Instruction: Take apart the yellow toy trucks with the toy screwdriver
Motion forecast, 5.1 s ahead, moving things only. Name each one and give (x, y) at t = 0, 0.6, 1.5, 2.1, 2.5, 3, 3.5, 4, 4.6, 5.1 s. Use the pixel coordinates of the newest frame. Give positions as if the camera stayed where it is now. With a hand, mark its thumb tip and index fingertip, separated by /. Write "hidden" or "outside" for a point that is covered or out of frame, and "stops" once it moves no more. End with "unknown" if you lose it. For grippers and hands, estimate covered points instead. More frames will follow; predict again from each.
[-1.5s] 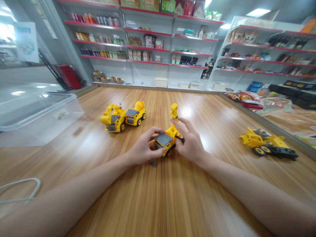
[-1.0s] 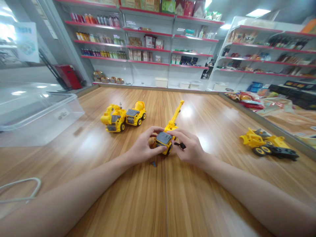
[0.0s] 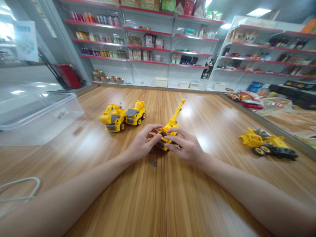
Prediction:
black toy screwdriver: (177, 146) (177, 144) (176, 145) (177, 145) (177, 146) (177, 146) (186, 137) (175, 144) stops
gray toy cab roof panel: (156, 134) (150, 145) (152, 149) (154, 152) (151, 150) (149, 148) (141, 143) hidden hidden hidden
left hand: (160, 136)/(162, 128) (150, 147)/(151, 146) (154, 168)/(156, 171) (154, 158)/(151, 149) (147, 153)/(152, 147) (143, 147)/(146, 147) (168, 150)/(168, 135) (163, 144)/(160, 134) (162, 146)/(162, 136) (165, 147)/(164, 132)
right hand: (169, 145)/(166, 139) (172, 143)/(167, 137) (171, 144)/(166, 138) (171, 144)/(166, 139) (171, 144)/(166, 139) (171, 145)/(167, 139) (178, 135)/(178, 134) (171, 144)/(174, 148) (171, 145)/(170, 146) (172, 144)/(174, 149)

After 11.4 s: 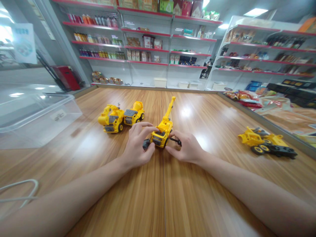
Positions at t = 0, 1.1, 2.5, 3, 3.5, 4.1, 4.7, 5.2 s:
yellow toy crane truck: (163, 132) (164, 130) (167, 130) (170, 122) (164, 132) (162, 129) (162, 133) (161, 135)
black toy screwdriver: (176, 141) (174, 153) (178, 138) (185, 129) (184, 133) (184, 132) (181, 131) (180, 133)
black and yellow toy wheel: (165, 144) (165, 152) (160, 155) stops
black and yellow toy wheel: hidden hidden (163, 139) (169, 133) (170, 146) (171, 139) stops
left hand: (152, 143)/(157, 133) (157, 140)/(160, 134) (155, 142)/(161, 136) (154, 139)/(156, 135) (160, 144)/(151, 121) (159, 142)/(154, 122) (157, 138)/(152, 127) (154, 135)/(154, 134)
right hand: (168, 148)/(170, 138) (171, 157)/(165, 147) (169, 140)/(173, 134) (178, 128)/(180, 132) (178, 135)/(180, 138) (178, 130)/(176, 132) (176, 130)/(173, 122) (174, 132)/(170, 124)

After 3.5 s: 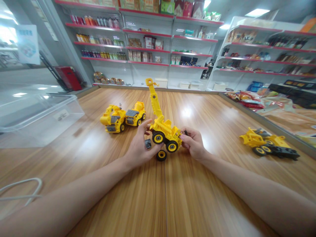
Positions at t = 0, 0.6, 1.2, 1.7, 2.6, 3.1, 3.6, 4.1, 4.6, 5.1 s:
black toy screwdriver: (185, 134) (185, 132) (182, 132) (181, 134) (178, 137) (178, 137) (174, 138) stops
black and yellow toy wheel: (172, 146) (172, 139) (174, 138) (172, 140) (170, 136) (169, 137) (171, 138) stops
left hand: (162, 144)/(153, 121) (160, 143)/(155, 122) (158, 138)/(154, 127) (155, 135)/(156, 135) (155, 134)/(154, 132) (161, 141)/(157, 134) (160, 140)/(155, 128) (157, 137)/(153, 127) stops
right hand: (180, 135)/(182, 138) (179, 130)/(177, 133) (177, 131)/(174, 122) (176, 132)/(171, 124) (175, 137)/(177, 142) (175, 136)/(177, 141) (174, 138)/(176, 144) stops

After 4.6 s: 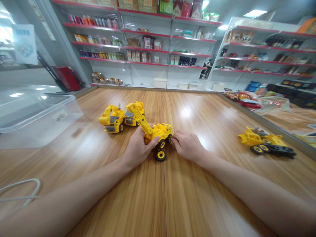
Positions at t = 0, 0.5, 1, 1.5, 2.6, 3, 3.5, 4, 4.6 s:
small gray toy screw: hidden hidden hidden hidden hidden hidden (169, 140) (163, 153) (161, 154)
right hand: (173, 139)/(175, 142) (173, 140)/(175, 142) (173, 140)/(175, 141) (173, 139)/(176, 143) (172, 138)/(176, 143) (172, 141)/(175, 141) (171, 143)/(174, 144) (166, 154)/(167, 152) (168, 144)/(171, 136)

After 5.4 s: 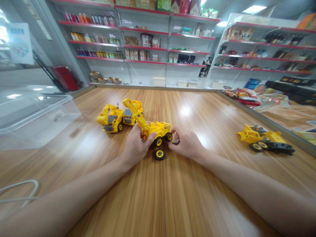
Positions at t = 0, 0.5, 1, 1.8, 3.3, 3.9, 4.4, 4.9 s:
yellow toy crane truck: (156, 131) (153, 128) (147, 125) (156, 130) stops
black toy screwdriver: (176, 143) (175, 145) (173, 149) (171, 149) (175, 141) (173, 140) (171, 139) hidden
black and yellow toy wheel: (169, 137) (167, 140) (160, 145) (159, 153) stops
left hand: (154, 134)/(150, 124) (149, 129)/(143, 121) (141, 123)/(135, 121) (148, 126)/(145, 123) (156, 138)/(154, 126) stops
right hand: (171, 143)/(172, 133) (170, 146)/(169, 137) (168, 150)/(162, 144) (168, 152)/(164, 148) (170, 142)/(172, 145) stops

